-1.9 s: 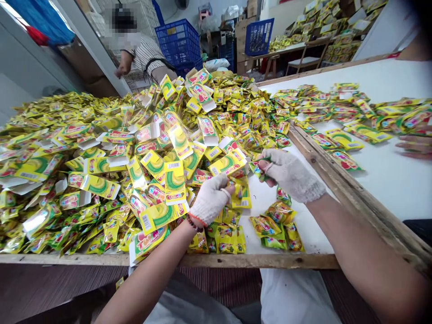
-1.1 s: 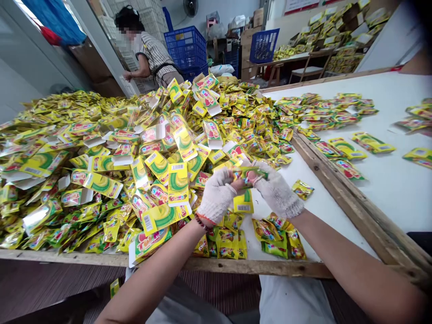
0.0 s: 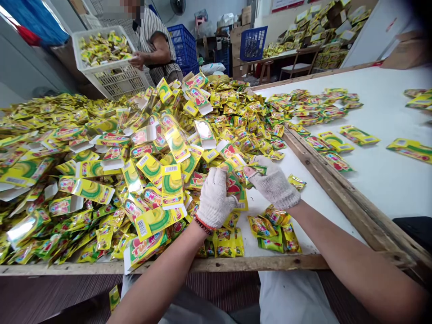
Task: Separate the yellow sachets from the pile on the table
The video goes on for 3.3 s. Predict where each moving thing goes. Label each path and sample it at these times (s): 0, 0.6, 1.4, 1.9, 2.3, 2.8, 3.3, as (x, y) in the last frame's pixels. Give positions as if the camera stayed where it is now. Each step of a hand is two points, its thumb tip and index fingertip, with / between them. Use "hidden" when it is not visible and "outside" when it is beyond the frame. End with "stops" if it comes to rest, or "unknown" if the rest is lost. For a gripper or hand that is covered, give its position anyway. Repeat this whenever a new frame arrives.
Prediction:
left hand: (234, 192)/(227, 174) (235, 198)/(229, 183) (231, 198)/(228, 181) (228, 197)/(229, 179) (237, 182)/(227, 176) (238, 188)/(229, 181) unknown
right hand: (245, 167)/(248, 167) (243, 181)/(240, 170) (246, 180)/(243, 177) (245, 189)/(242, 191) (241, 180)/(247, 185) (246, 192)/(243, 195) unknown

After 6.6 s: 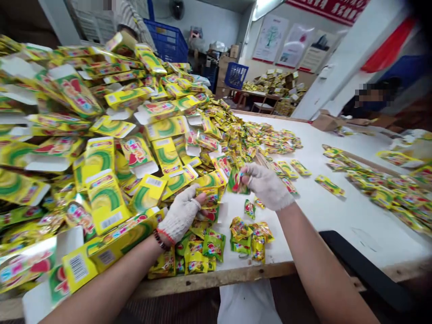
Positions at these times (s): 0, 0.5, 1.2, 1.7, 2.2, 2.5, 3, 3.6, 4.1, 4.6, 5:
bunch of yellow and green sachets: (208, 198) (214, 196) (240, 185) (230, 192) (225, 198) hidden hidden hidden hidden hidden hidden
yellow watermelon-print carton: (209, 214) (209, 214) (209, 209) (208, 204) (210, 206) (210, 206) (213, 206) (221, 179) (313, 152) stops
bunch of yellow sachets: hidden hidden hidden hidden hidden hidden hidden hidden (241, 228) (218, 198) (214, 195)
left hand: (211, 193)/(207, 188) (219, 200)/(213, 193) (205, 215)/(204, 201) (207, 217)/(204, 197) (207, 216)/(207, 197) (205, 216)/(208, 195) (210, 213)/(211, 189) (210, 192)/(206, 190) (218, 239)/(215, 232) (212, 202)/(205, 193) (215, 198)/(206, 196)
right hand: (239, 177)/(238, 175) (215, 195)/(215, 184) (236, 179)/(237, 178) (231, 187)/(231, 186) (223, 196)/(220, 194) (223, 200)/(226, 206) (221, 214)/(222, 216) (242, 179)/(245, 182) (238, 226)/(231, 217) (226, 198)/(233, 201) (216, 195)/(221, 197)

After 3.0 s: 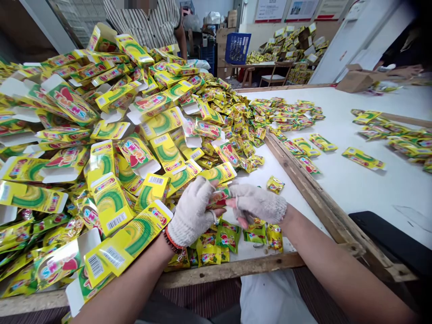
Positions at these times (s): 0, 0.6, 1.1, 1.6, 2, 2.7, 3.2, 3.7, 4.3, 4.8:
yellow watermelon-print carton: (219, 198) (226, 168) (334, 123) stops
bunch of yellow sachets: hidden hidden (253, 218) (224, 189) (218, 187) (224, 199) (245, 175) (241, 180) (255, 169) (233, 189)
yellow watermelon-print carton: (218, 174) (218, 174) (218, 174) (218, 174) (218, 174) (218, 174) (221, 176) (213, 197) (216, 191) (213, 195)
left hand: (217, 205)/(215, 181) (210, 185)/(209, 182) (228, 231)/(225, 224) (216, 194)/(210, 185) (218, 190)/(209, 188) (216, 189)/(211, 197) (211, 188)/(208, 175) (217, 200)/(218, 183) (216, 205)/(209, 177) (214, 206)/(203, 190)
right hand: (227, 206)/(229, 208) (247, 167)/(251, 169) (250, 215)/(241, 207) (231, 189)/(240, 191) (220, 187)/(227, 188) (223, 193)/(225, 193) (241, 176)/(241, 173) (239, 180)/(235, 170) (251, 161)/(251, 163) (230, 185)/(230, 184)

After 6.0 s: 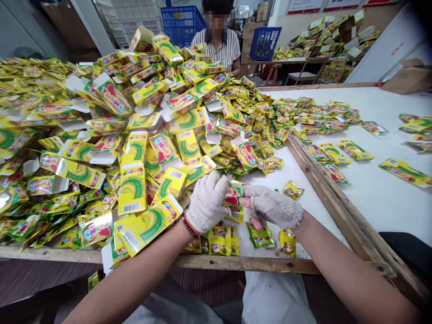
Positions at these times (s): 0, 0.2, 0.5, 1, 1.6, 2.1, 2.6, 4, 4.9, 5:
yellow watermelon-print carton: (233, 196) (229, 187) (233, 184) hidden hidden hidden hidden hidden hidden hidden
bunch of green and yellow sachets: (260, 234) (260, 234) (260, 234) (260, 234) (237, 192) (247, 176) (271, 167) hidden hidden hidden
yellow watermelon-print carton: (235, 212) (235, 212) (235, 212) (235, 212) (235, 212) (235, 212) (239, 193) (238, 193) (278, 142) (358, 76)
left hand: (230, 204)/(230, 179) (233, 187)/(221, 173) (234, 183)/(225, 176) (220, 202)/(220, 200) (230, 193)/(226, 189) (243, 187)/(231, 187) (235, 196)/(245, 191) (227, 200)/(235, 181) (236, 187)/(231, 180) (247, 216)/(240, 205)
right hand: (240, 202)/(230, 203) (243, 190)/(234, 191) (246, 178)/(250, 188) (256, 224)/(254, 219) (244, 188)/(250, 193) (244, 177)/(247, 175) (270, 166)/(263, 160) (248, 195)/(248, 201) (289, 154)/(278, 160) (316, 146)/(304, 147)

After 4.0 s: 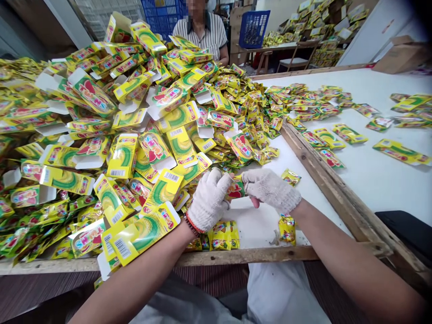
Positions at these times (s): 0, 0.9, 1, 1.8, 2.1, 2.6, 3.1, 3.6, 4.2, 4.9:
yellow watermelon-print carton: (234, 186) (272, 129) (354, 48) hidden hidden hidden hidden hidden hidden hidden
bunch of green and yellow sachets: hidden hidden hidden (247, 154) (229, 183) (235, 184) (237, 182) (251, 170) (245, 179) hidden
yellow watermelon-print carton: (145, 232) (145, 232) (145, 232) (145, 232) (145, 232) (145, 232) (144, 223) (230, 183) (230, 185) (235, 182)
left hand: (224, 194)/(231, 175) (231, 181)/(226, 174) (244, 209)/(238, 198) (222, 183)/(222, 186) (221, 174)/(219, 182) (234, 187)/(227, 180) (141, 241)/(141, 209) (237, 187)/(226, 174) (229, 198)/(226, 178) (223, 192)/(229, 172)
right hand: (245, 188)/(245, 193) (284, 142)/(273, 149) (311, 131)/(299, 133) (250, 157)/(250, 159) (236, 185)/(241, 189) (233, 187)/(229, 181) (236, 178)/(235, 175) (245, 167)/(245, 164) (243, 173)/(245, 176) unknown

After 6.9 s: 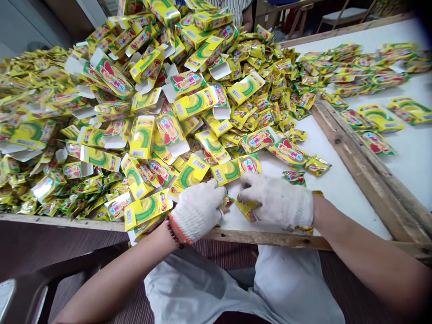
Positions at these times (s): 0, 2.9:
yellow watermelon-print carton: (236, 168) (260, 142)
left hand: (223, 203)/(219, 199) (234, 154)/(231, 141)
right hand: (252, 213)/(244, 202) (257, 152)/(250, 149)

